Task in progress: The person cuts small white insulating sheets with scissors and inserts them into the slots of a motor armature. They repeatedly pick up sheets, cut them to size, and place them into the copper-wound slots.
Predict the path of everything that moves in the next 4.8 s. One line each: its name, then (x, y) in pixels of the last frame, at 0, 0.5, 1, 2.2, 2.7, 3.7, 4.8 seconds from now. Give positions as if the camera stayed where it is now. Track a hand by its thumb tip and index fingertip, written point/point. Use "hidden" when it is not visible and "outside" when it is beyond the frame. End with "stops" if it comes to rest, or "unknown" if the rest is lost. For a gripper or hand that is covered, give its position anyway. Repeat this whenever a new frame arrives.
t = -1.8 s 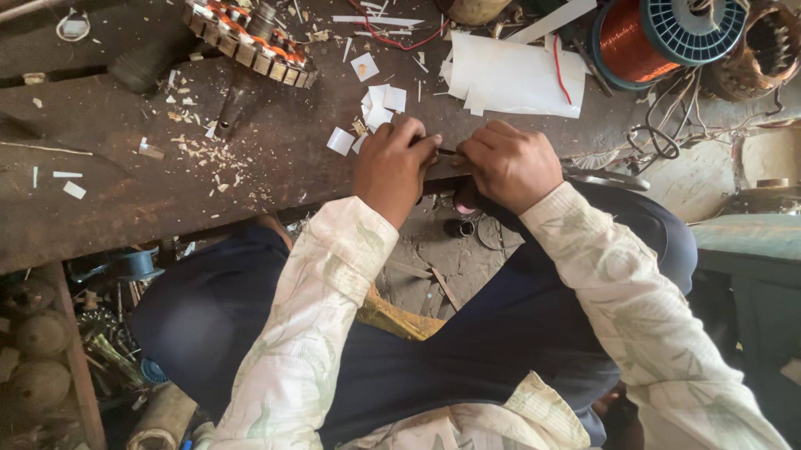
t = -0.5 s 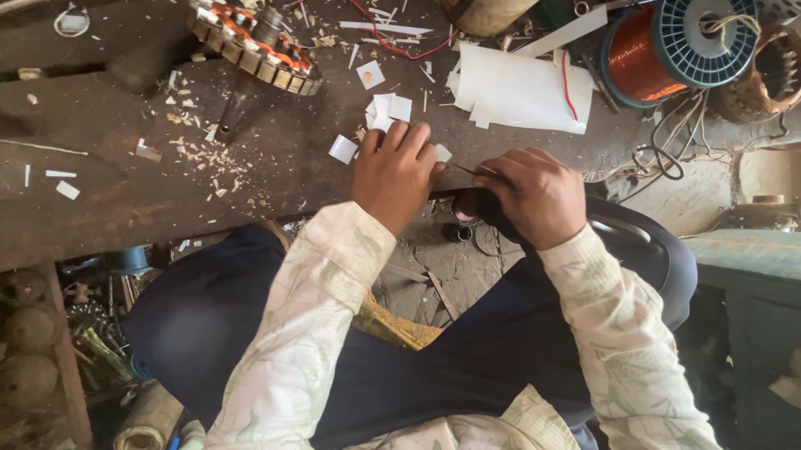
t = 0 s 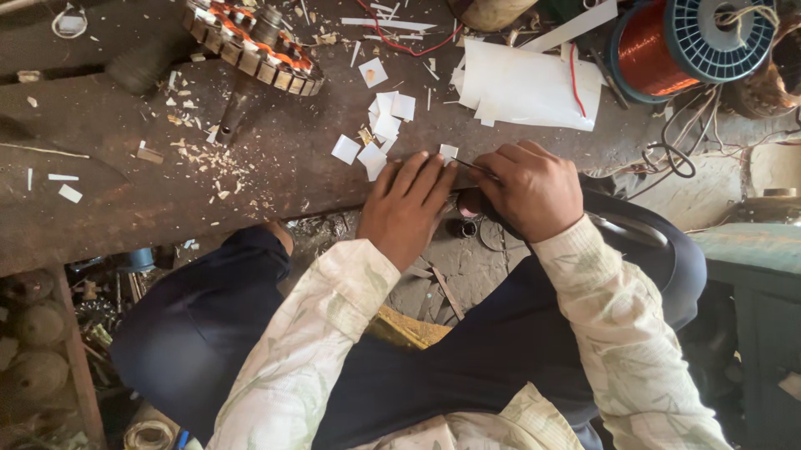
large metal scissors: (557, 204) (555, 203) (559, 177) (626, 189) (591, 162) (526, 113) (526, 113)
small white insulating paper square: (448, 153) (447, 151) (446, 152) hidden (415, 143) (361, 174) (414, 113)
left hand: (441, 208)/(451, 164) (439, 200)/(449, 162) (439, 198)/(449, 162) (452, 207)/(448, 168) (408, 153)/(403, 143) (354, 176)/(351, 161) (283, 71)/outside
right hand: (474, 173)/(481, 167) (480, 179)/(481, 168) (468, 149)/(482, 144) (522, 156)/(540, 151) (470, 90)/(489, 52) (369, 195)/(365, 152) (433, 116)/(427, 103)

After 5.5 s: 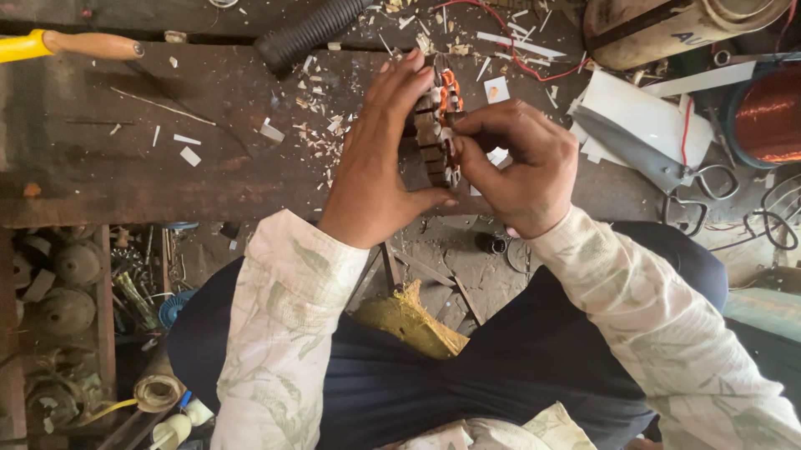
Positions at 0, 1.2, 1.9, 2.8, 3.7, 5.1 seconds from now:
copper-wound motor armature: (438, 127) (436, 125) (437, 124) (496, 100) (490, 97) (467, 109)
small white insulating paper square: (448, 132) (444, 143) (449, 155) hidden hidden hidden
left hand: (454, 203)/(429, 72) (456, 205)/(422, 63) (454, 205)/(422, 65) (504, 147)/(474, 22) (495, 123)/(470, 30) (467, 137)/(468, 50)
right hand: (464, 140)/(467, 124) (460, 174)/(451, 146) (466, 164)/(465, 141) (510, 138)/(528, 103) (511, 140)/(529, 107) (487, 163)/(512, 125)

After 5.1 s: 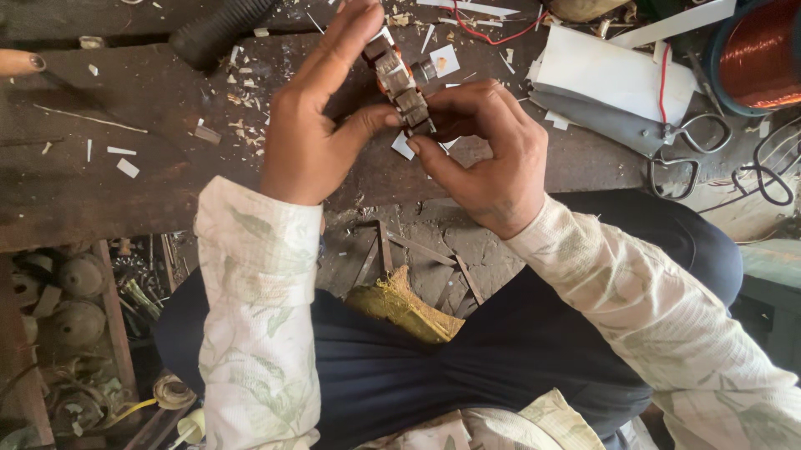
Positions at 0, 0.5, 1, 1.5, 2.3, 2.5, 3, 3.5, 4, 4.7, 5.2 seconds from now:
copper-wound motor armature: (400, 85) (368, 94) (365, 99) (359, 116) (372, 114) stops
small white insulating paper square: (423, 165) (423, 165) (423, 165) (423, 165) (423, 165) (427, 164) (485, 174) (540, 217) (520, 215) (529, 220) (548, 224)
left hand: (399, 114)/(372, 20) (350, 153)/(295, 11) (403, 163)/(327, 50) (377, 196)/(337, 48) (374, 188)/(328, 41) (332, 161)/(312, 33) (389, 190)/(371, 162) (523, 228)/(528, 216) (509, 206)/(507, 201) (511, 228)/(511, 220) (521, 237)/(523, 233)
right hand: (420, 140)/(435, 96) (444, 145)/(446, 103) (426, 185)/(429, 139) (382, 159)/(344, 110) (458, 146)/(453, 130) (439, 206)/(438, 170) (498, 183)/(500, 163) (535, 230)/(553, 228) (526, 215)/(529, 209) (537, 228)/(545, 220) (535, 234)/(544, 216)

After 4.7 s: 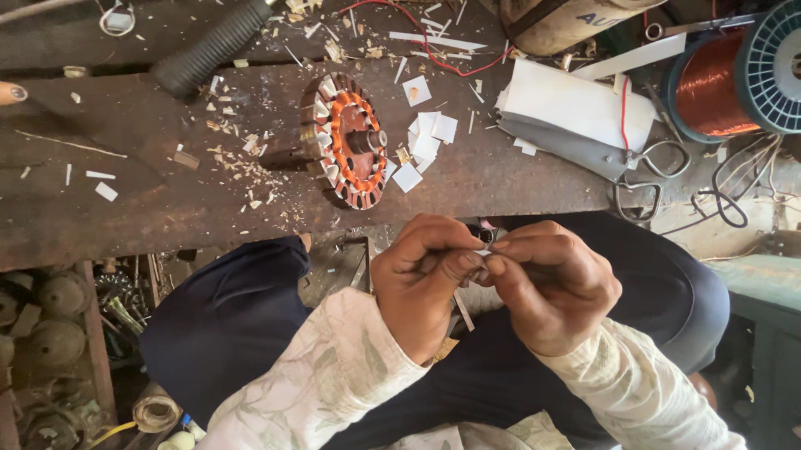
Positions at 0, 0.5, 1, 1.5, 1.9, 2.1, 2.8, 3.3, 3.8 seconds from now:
small white insulating paper square: (483, 252) (499, 259) (512, 272) (530, 233) (496, 229) (486, 230) (466, 230) (488, 219) (486, 237)
left hand: (474, 255)/(473, 247) (483, 265)/(484, 260) (498, 278)/(495, 272) (495, 246)/(496, 233) (480, 231)/(481, 216) (471, 232)/(475, 218) (451, 227)/(450, 222) (477, 230)/(474, 215) (476, 242)/(471, 230)
right hand: (499, 255)/(507, 247) (493, 264)/(503, 245) (499, 284)/(516, 269) (517, 242)/(532, 230) (498, 233)/(508, 220) (504, 237)/(499, 229) (476, 236)/(476, 226) (502, 221)/(501, 214) (494, 242)/(498, 234)

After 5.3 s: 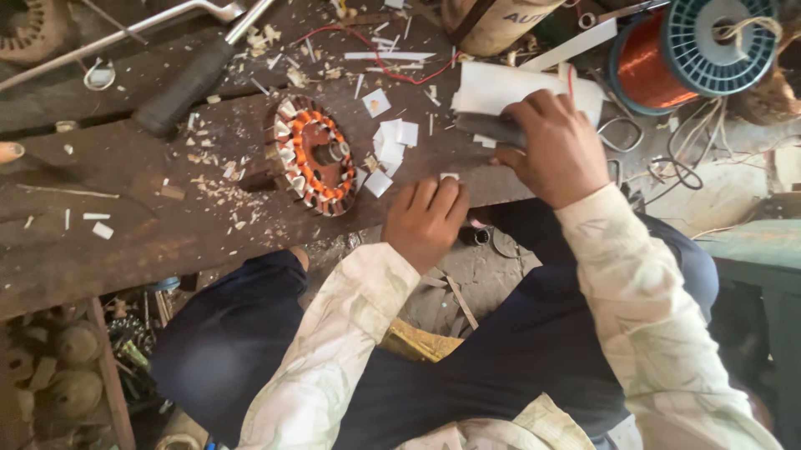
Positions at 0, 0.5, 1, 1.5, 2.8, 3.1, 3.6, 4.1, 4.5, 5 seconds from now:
large metal scissors: (551, 138) (630, 156) (574, 215) (565, 211) (580, 222) (575, 211) (549, 209) (553, 208) (545, 214) (544, 207)
left hand: (452, 212)/(459, 184) (445, 221)/(456, 187) (442, 221)/(455, 191) (446, 221)/(454, 195) (457, 190)/(445, 179) (452, 186)/(442, 155) (456, 212)/(439, 179) (437, 218)/(444, 182) (443, 219)/(442, 197) (437, 196)/(447, 176)
right hand: (495, 158)/(508, 112) (570, 150)/(574, 122) (514, 223)/(489, 193) (493, 214)/(486, 192) (520, 207)/(502, 190) (520, 195)/(500, 175) (493, 198)/(480, 182) (474, 216)/(475, 188) (485, 214)/(477, 197) (478, 201)/(471, 180)

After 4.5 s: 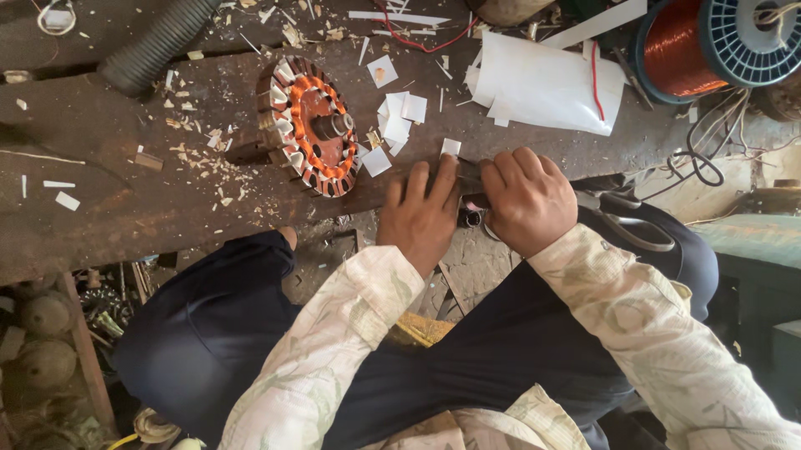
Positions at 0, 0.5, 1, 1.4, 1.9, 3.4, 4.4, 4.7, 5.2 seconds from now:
large metal scissors: (563, 198) (564, 188) (564, 194) (589, 116) (522, 98) (510, 95) stops
copper-wound motor armature: (312, 127) (312, 127) (312, 127) (312, 127) (312, 127) (312, 127) (312, 127) (303, 125) (299, 115)
small white insulating paper square: (451, 148) (452, 141) (447, 142) (440, 151) (432, 164) (402, 187) (374, 197) (334, 149) (306, 162)
left hand: (449, 201)/(449, 177) (445, 175)/(456, 154) (439, 169)/(465, 137) (454, 192)/(450, 163) (440, 192)/(441, 154) (395, 194)/(393, 179) (362, 220)/(356, 202) (327, 189)/(291, 190) (317, 177)/(295, 185)
right hand: (495, 197)/(488, 177) (489, 182)/(483, 159) (481, 201)/(483, 173) (530, 113)/(510, 98) (457, 140)/(452, 63) (412, 213)/(397, 199) (392, 197)/(380, 172) (349, 154)/(341, 131) (326, 165)/(314, 149)

